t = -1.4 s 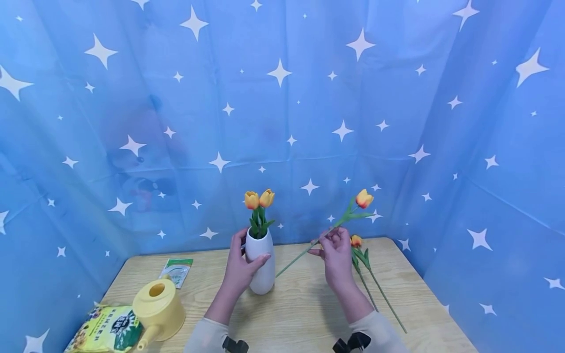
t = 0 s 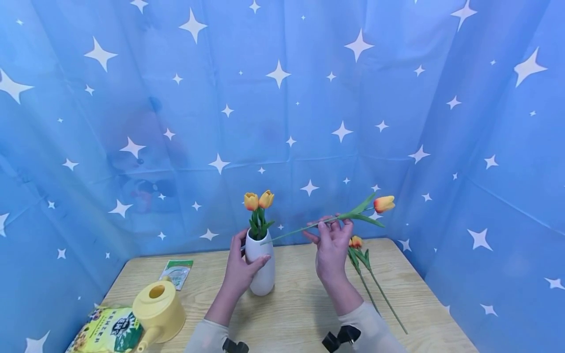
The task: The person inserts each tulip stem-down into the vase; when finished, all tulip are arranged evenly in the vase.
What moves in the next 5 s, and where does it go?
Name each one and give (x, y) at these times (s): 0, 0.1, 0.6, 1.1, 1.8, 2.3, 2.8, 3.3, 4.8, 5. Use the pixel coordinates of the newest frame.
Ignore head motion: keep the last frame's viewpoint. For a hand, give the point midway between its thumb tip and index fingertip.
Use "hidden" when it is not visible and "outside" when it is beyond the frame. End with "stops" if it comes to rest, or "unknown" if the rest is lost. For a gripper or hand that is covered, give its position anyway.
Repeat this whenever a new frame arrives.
yellow-orange tulip: (344, 217) (344, 217) (334, 213) (316, 210) (290, 206) (278, 211) (264, 216) (256, 211) (244, 218) (244, 217)
right hand: (335, 217) (335, 216) (320, 215) (299, 217) (280, 221) (269, 227) (262, 228) (260, 229) (253, 232) (254, 233)

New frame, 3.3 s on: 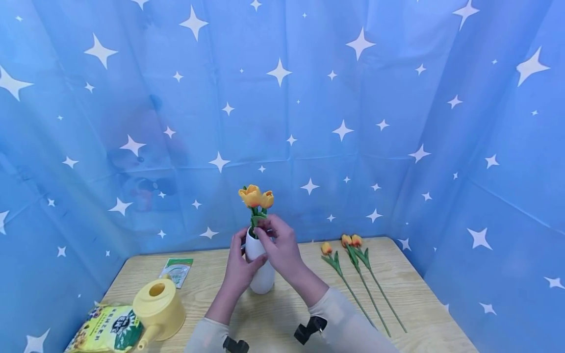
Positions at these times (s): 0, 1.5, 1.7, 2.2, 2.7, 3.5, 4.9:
yellow-orange tulip: (256, 210) (245, 217) stops
right hand: (260, 228) (254, 230) (254, 231) (254, 232) (255, 231) (260, 235) (330, 276)

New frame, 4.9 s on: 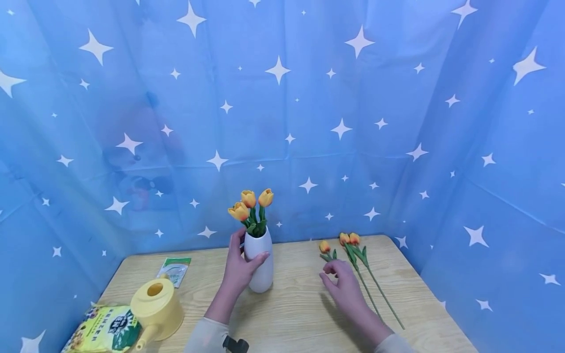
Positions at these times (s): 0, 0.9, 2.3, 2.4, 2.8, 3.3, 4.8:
yellow-orange tulip: (335, 267) (335, 267) (340, 273) (339, 273) (336, 274) (332, 269) (324, 246)
right hand: (329, 274) (347, 272) (348, 278) (348, 278) (346, 279) (341, 273) (332, 248)

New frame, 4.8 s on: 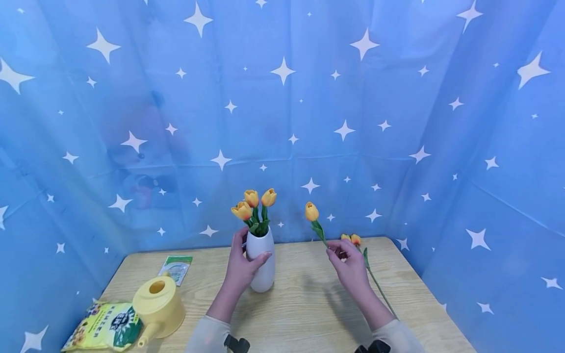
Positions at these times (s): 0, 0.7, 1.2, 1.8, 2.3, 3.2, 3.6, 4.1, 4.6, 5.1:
yellow-orange tulip: (328, 246) (325, 233) (333, 225) (347, 215) (344, 206) (336, 191) (310, 194) (283, 208) (280, 209) (275, 213)
right hand: (333, 249) (331, 239) (334, 232) (347, 218) (344, 207) (328, 195) (304, 202) (280, 217) (275, 223) (272, 222)

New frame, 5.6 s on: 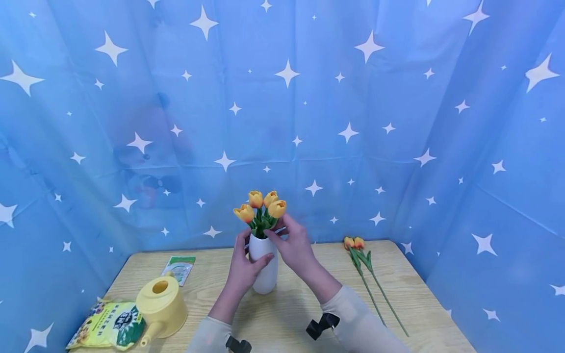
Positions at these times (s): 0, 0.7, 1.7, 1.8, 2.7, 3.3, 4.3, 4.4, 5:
right hand: (273, 226) (272, 225) (269, 227) (269, 227) (307, 246) (355, 257) (364, 272) stops

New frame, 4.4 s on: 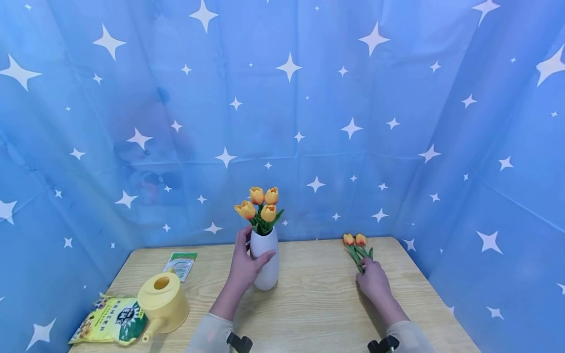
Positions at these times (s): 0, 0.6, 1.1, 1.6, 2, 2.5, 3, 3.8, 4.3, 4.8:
yellow-orange tulip: (360, 267) (360, 267) (360, 268) (359, 269) (359, 269) (359, 269) (349, 260) (341, 255) (342, 247) (350, 239)
right hand: (368, 270) (369, 271) (368, 271) (368, 272) (366, 272) (368, 269) (359, 263) (348, 255) (348, 245) (356, 238)

